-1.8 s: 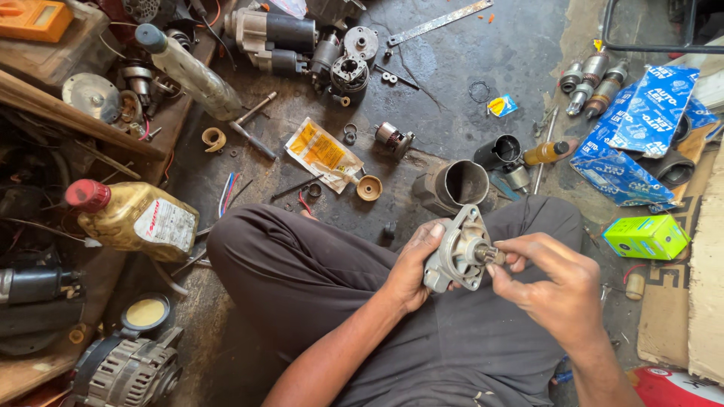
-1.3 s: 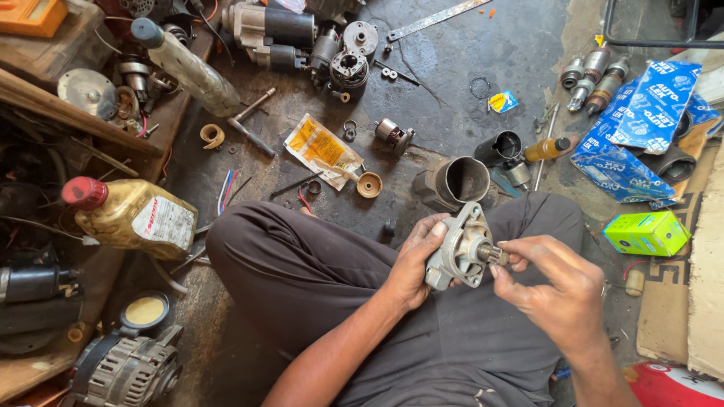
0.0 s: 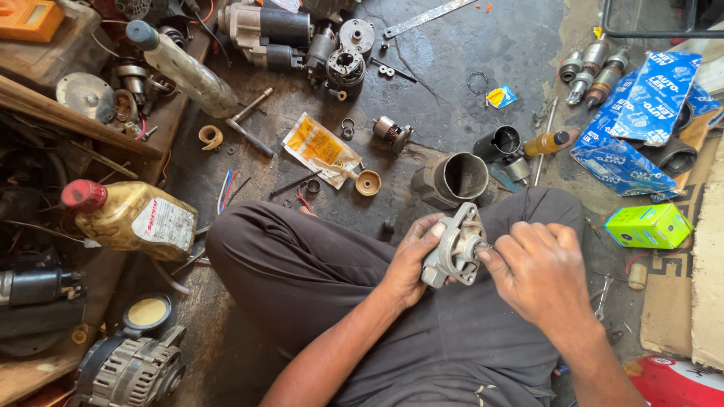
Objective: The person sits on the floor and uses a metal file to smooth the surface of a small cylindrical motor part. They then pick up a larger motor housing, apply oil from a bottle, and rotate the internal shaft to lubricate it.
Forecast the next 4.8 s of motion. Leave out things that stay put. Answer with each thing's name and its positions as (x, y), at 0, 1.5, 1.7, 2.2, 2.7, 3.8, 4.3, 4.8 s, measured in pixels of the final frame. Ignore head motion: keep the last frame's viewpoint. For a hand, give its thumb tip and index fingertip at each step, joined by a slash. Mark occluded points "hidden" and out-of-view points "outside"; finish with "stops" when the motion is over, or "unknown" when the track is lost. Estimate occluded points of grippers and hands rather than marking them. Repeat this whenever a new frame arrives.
left hand: (436, 228)/(445, 217) (435, 225)/(438, 215) (434, 224)/(436, 212) (431, 226)/(451, 223) (423, 225)/(459, 233) (429, 228)/(449, 212) (431, 228)/(451, 213) (425, 219)/(444, 206)
right hand: (479, 255)/(502, 249) (482, 262)/(494, 247) (487, 265)/(502, 250) (477, 263)/(492, 252) (470, 266)/(488, 248) (475, 267)/(499, 255) (474, 264)/(497, 255) (485, 274)/(509, 241)

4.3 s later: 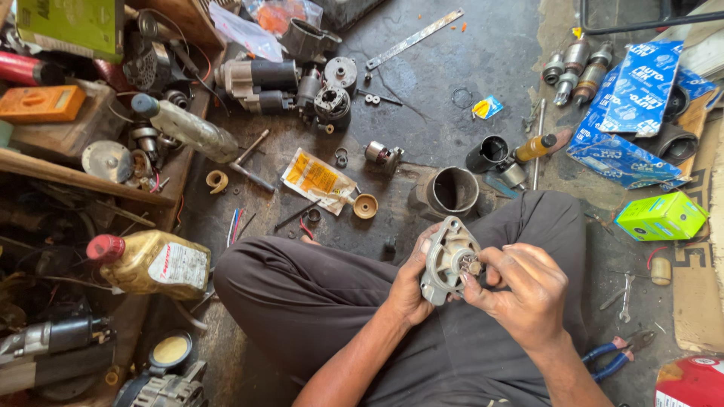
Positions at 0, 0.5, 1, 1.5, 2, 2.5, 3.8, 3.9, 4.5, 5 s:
grey metal starter motor housing with pinion shaft: (449, 260) (442, 253) (446, 258) (444, 258) (428, 247) (421, 249) (422, 250) (423, 250) (434, 253) (433, 248)
left hand: (424, 242)/(444, 224) (417, 234)/(436, 219) (423, 239)/(437, 221) (420, 241)/(434, 221) (401, 234)/(426, 227) (395, 235)/(420, 231) (395, 237)/(419, 234) (396, 236)/(421, 234) (409, 239)/(425, 225) (410, 235)/(424, 219)
right hand: (462, 272)/(483, 261) (476, 281)/(491, 246) (476, 281)/(479, 260) (466, 280)/(469, 252) (561, 272)/(562, 269) (566, 309)/(566, 308) (590, 400)/outside (585, 397)/outside (558, 302)/(568, 292) (453, 265)/(458, 241)

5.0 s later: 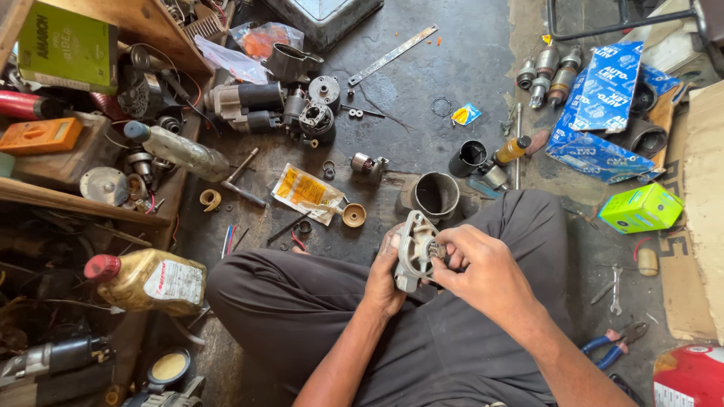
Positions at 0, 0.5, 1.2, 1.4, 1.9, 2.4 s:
right hand: (434, 264)/(437, 240) (436, 260)/(440, 241) (440, 265)/(441, 244) (446, 259)/(447, 242) (441, 266)/(443, 251) (448, 281)/(452, 276)

